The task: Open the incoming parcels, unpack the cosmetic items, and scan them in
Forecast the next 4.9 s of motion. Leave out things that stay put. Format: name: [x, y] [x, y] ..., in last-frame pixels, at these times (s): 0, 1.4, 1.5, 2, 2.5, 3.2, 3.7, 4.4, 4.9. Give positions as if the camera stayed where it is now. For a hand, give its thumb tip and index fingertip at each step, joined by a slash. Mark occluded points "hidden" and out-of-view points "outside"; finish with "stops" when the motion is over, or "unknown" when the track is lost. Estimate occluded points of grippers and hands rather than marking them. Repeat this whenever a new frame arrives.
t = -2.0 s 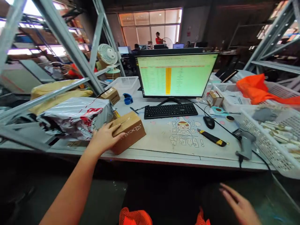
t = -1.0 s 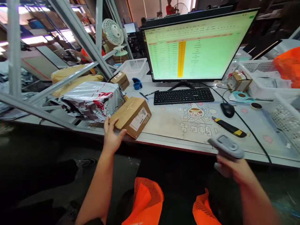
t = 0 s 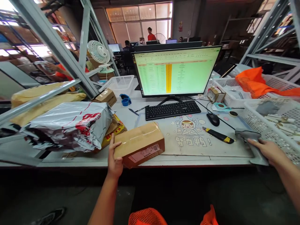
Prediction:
small brown cardboard box with printed logo: [140, 144] [150, 144] [150, 144] [151, 143] [149, 148] [155, 140] [154, 138] [160, 140] [170, 142]
black and yellow utility knife: [218, 135] [213, 138] [202, 149] [178, 161] [208, 135] [181, 163] [178, 157] [193, 147] [198, 140]
left hand: [120, 155]/[121, 144] [156, 161]/[152, 148] [160, 164]/[158, 154] [157, 161]/[159, 152] [132, 169]/[139, 160] [152, 153]/[149, 139] [161, 155]/[157, 147] [165, 151]/[159, 142] [181, 151]/[176, 146]
right hand: [249, 139]/[251, 144] [213, 144]/[213, 135] [204, 155]/[202, 143] [183, 166]/[178, 155] [207, 139]/[207, 131] [187, 168]/[182, 156] [184, 163]/[179, 152] [200, 154]/[193, 142] [200, 143]/[201, 138]

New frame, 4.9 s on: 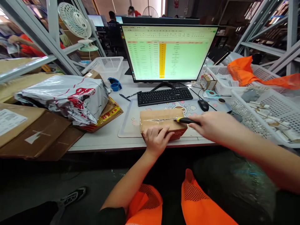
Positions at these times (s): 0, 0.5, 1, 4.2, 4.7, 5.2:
black and yellow utility knife: [188, 121] [200, 122] stops
left hand: [172, 131]/[168, 128] [170, 119]/[172, 105] [160, 102]/[160, 104] unknown
right hand: [190, 124]/[191, 120] [188, 117]/[187, 113] [175, 125]/[173, 113] unknown

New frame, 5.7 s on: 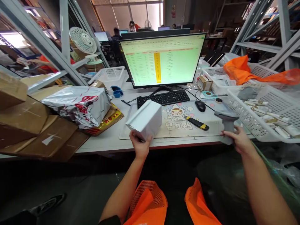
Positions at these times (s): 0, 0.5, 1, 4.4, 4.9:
grey barcode scanner: [228, 124] [203, 131] [225, 120] stops
white product box: [145, 120] [148, 120] [137, 128] hidden hidden
white plastic mailer bag with red print: [79, 106] [79, 106] [79, 106] hidden [135, 129]
left hand: [151, 133]/[135, 129] [149, 128]/[138, 126] [144, 137]/[129, 136] unknown
right hand: [221, 130]/[226, 128] [201, 136]/[202, 134] [184, 108]/[185, 108] [179, 105]/[179, 101] [174, 99]/[176, 97]

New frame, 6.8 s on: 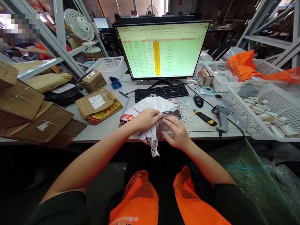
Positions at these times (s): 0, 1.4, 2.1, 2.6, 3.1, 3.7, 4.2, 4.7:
white plastic mailer bag with red print: [151, 117] [139, 119] [141, 116] [140, 125] [136, 131] [136, 123] [137, 132] [132, 124]
flat taped cardboard box: hidden [142, 134] [141, 126] [140, 121] [140, 116] [139, 109] [140, 122] [141, 117]
left hand: [164, 116]/[156, 123] [122, 144]/[123, 131] [120, 124]/[120, 118] [117, 115]/[112, 108] [164, 127]/[155, 125] [147, 134]/[135, 129] [110, 139]/[101, 146] [135, 142]/[135, 133]
right hand: [169, 126]/[166, 119] [146, 129]/[148, 127] [158, 130]/[159, 126] [158, 107]/[170, 117] [163, 122]/[157, 123] [147, 131]/[158, 127] [159, 137]/[171, 135] [154, 130]/[156, 121]

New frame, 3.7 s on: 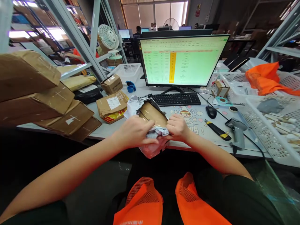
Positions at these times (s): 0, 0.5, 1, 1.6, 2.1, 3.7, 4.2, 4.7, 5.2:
black and yellow utility knife: [217, 131] [217, 131] [217, 131] [217, 131] [217, 131] [217, 131] [213, 128] [168, 143] [203, 131]
white plastic mailer bag with red print: [148, 128] [148, 136] [144, 128] [143, 139] [146, 137] [154, 145] stops
flat taped cardboard box: [152, 114] [152, 127] [153, 123] [153, 127] [151, 126] [152, 125] [147, 122] [147, 122] [150, 125]
left hand: [159, 141]/[148, 134] [125, 140]/[115, 146] [146, 147]/[147, 138] [133, 139]/[132, 130] [133, 115]/[131, 118] unknown
right hand: [158, 138]/[169, 135] [169, 145]/[181, 145] [165, 137]/[167, 128] [158, 138]/[152, 128] [142, 146]/[141, 135] [191, 134]/[192, 123] [209, 131]/[210, 126] [170, 149]/[168, 138] [200, 131]/[200, 125]

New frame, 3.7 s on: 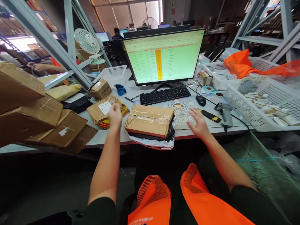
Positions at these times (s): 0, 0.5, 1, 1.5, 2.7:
black and yellow utility knife: [210, 116] [205, 114] [167, 132] [197, 118] [184, 124]
flat taped cardboard box: [150, 121] [145, 118] [144, 118] [147, 120] [148, 113]
right hand: [187, 121]/[186, 112] [202, 117]/[203, 112] [171, 138]/[167, 128] [195, 118]/[193, 113] [182, 123]/[180, 119]

